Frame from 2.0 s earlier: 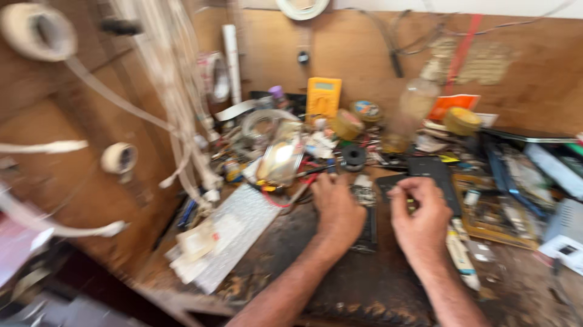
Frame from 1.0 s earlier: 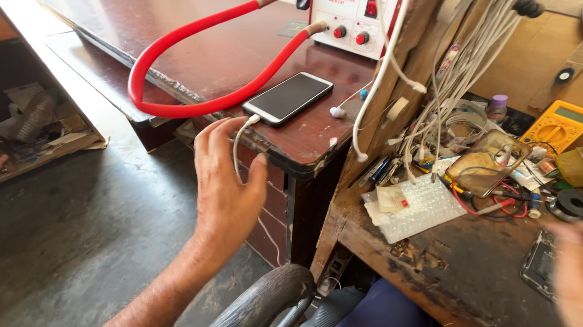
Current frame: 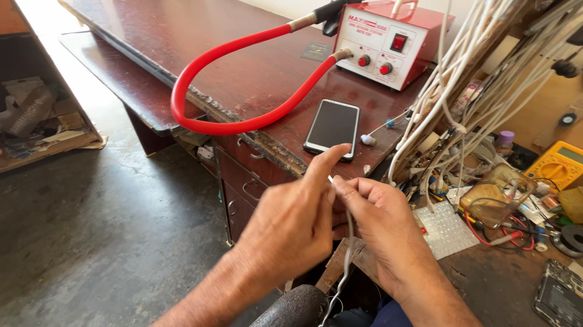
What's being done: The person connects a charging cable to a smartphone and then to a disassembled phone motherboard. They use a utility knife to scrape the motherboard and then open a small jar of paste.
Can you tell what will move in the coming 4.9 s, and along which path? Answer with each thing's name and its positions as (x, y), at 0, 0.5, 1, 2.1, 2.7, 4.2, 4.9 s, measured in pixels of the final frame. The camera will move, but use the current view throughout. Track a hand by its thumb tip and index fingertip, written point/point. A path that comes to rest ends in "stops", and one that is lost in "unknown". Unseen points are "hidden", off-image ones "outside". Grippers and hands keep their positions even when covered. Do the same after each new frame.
white-framed smartphone: (332, 129) (339, 125) (331, 133) (337, 132) (333, 133) (333, 141) (327, 133)
white charging cable: (349, 250) (360, 293) (337, 191) (348, 194) (341, 192) (368, 313) outside
left hand: (326, 193)/(335, 147) (355, 162)/(363, 141) (346, 169)/(355, 147) (344, 169)/(351, 149) (344, 170)/(349, 149) (360, 153)/(302, 107) (351, 147)/(295, 113)
right hand: (339, 181)/(327, 201) (334, 190)/(336, 204) (319, 203)/(324, 213) (320, 204)/(323, 218) (315, 206)/(319, 220) (332, 180)/(339, 205) (325, 190)/(329, 206)

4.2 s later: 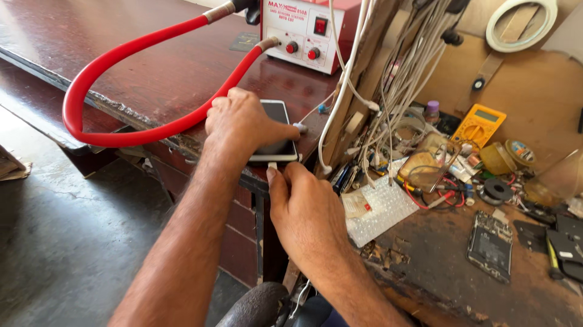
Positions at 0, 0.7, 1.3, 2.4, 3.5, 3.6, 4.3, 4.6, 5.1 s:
white-framed smartphone: (271, 130) (261, 123) (246, 107) (231, 93) (261, 118) (259, 120) (249, 119) (249, 119) hidden
white charging cable: (300, 296) (299, 306) hidden hidden (395, 266) (403, 268) (461, 280) (474, 299) (478, 305)
left hand: (300, 138)/(237, 98) (290, 133)/(229, 105) (279, 93)/(234, 89) (254, 69)/(216, 72) (277, 132)/(238, 109) (277, 131)/(242, 100) (480, 227)/(476, 214) (507, 263)/(472, 214) (496, 276)/(461, 233)
right hand: (270, 170)/(283, 193) (263, 181)/(271, 196) (269, 160)/(269, 181) (259, 186)/(269, 214) (446, 194)/(437, 191) (458, 198)/(449, 198) outside (571, 250)/(567, 252) (558, 250)/(553, 252)

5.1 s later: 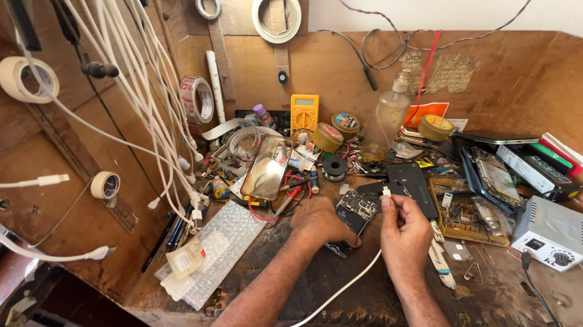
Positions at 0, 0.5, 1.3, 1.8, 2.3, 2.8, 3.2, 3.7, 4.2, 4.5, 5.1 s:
disassembled black smartphone: (352, 218) (346, 200) (334, 179) (333, 179) (334, 180) (333, 177) (332, 177) (326, 177) stops
white charging cable: (352, 282) (363, 276) (353, 281) (351, 283) (350, 283) (350, 287) (351, 289) (350, 274) (347, 267) (348, 278) (337, 284)
left hand: (357, 245)/(324, 216) (342, 203)/(341, 203) (340, 188)/(339, 184) (340, 187)/(340, 185) (339, 188)/(340, 186) (341, 190)/(339, 183) (341, 191)/(337, 182) stops
right hand: (386, 198)/(386, 200) (392, 199)/(386, 199) (361, 206)/(362, 202) (356, 207)/(357, 204) (355, 208)/(356, 204) (354, 212)/(354, 210) (352, 214)/(352, 213) (375, 201)/(363, 208) (382, 199)/(373, 194) (358, 208)/(362, 199) (351, 210)/(355, 203)

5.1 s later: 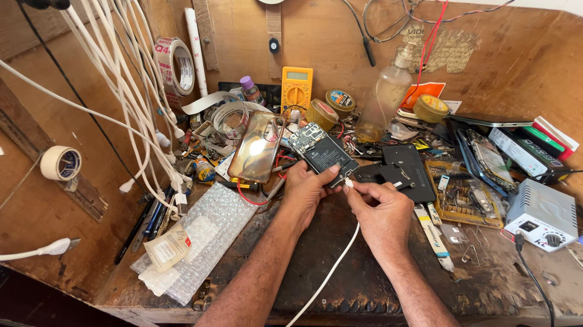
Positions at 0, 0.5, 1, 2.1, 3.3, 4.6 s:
disassembled black smartphone: (323, 155) (318, 145) (316, 140) (322, 148) stops
white charging cable: (333, 267) (326, 261) (325, 258) (316, 283) (321, 279) (334, 248)
left hand: (336, 166)/(331, 159) (333, 161)/(325, 153) (330, 158)/(322, 150) (331, 164)/(328, 158) (334, 166)/(330, 158) (332, 160)/(332, 151)
right hand: (349, 190)/(353, 183) (345, 181)/(347, 177) (341, 177)/(344, 174) (338, 187)/(345, 187) (341, 189)/(346, 189) (337, 180)/(359, 162)

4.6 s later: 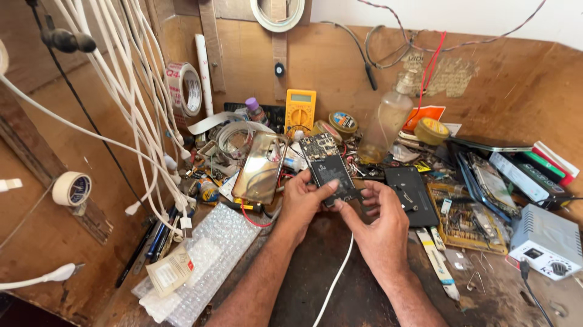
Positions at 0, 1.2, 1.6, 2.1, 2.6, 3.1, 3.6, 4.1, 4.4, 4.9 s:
disassembled black smartphone: (328, 169) (333, 174) (340, 176) (345, 180) (342, 182) (342, 187) (341, 186) (342, 186) (341, 186) (342, 192)
white charging cable: (337, 275) (343, 269) (347, 270) (352, 268) (353, 271) (349, 272) (346, 274) (346, 275) (345, 275) (343, 279)
left hand: (336, 184)/(335, 175) (346, 186)/(337, 170) (333, 183)/(327, 166) (335, 188)/(331, 168) (352, 188)/(348, 184) (354, 192)/(350, 184) (356, 197)/(349, 182) (356, 198)/(350, 182) (357, 198)/(350, 183) (340, 189)/(335, 177)
right hand: (341, 205)/(363, 187) (352, 200)/(351, 191) (365, 196)/(354, 190) (368, 194)/(362, 185) (358, 198)/(358, 186) (365, 177)/(358, 172) (355, 173)/(354, 173) (356, 174)/(354, 175) (355, 173)/(353, 175) (377, 195)/(364, 194)

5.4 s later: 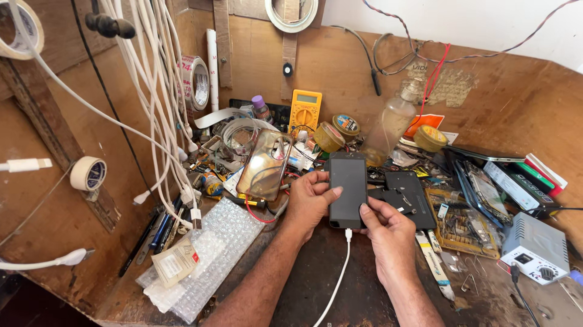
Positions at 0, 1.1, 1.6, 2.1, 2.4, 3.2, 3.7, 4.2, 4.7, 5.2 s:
disassembled black smartphone: (348, 191) (344, 189) (339, 196) (336, 195) (337, 195) (332, 171) (333, 172) (334, 166) (334, 162) (319, 158)
white charging cable: (341, 277) (344, 278) (345, 283) (345, 283) (345, 283) (340, 270) (341, 284) (336, 287) (334, 288) (339, 286)
left hand: (340, 189)/(336, 176) (334, 184)/(333, 178) (330, 174)/(331, 171) (328, 175)/(329, 172) (328, 175)/(330, 171) (332, 179)/(333, 175) (345, 170)/(341, 161) (357, 167)/(348, 164) (345, 155)/(337, 152) (340, 154)/(331, 152)
right hand: (363, 207)/(359, 199) (368, 202)/(357, 204) (363, 208)/(356, 205) (360, 208)/(355, 204) (361, 208)/(355, 204) (358, 204)/(349, 210) (355, 204)/(352, 210) (349, 206)/(352, 214) (350, 207)/(349, 212) (354, 203)/(351, 196)

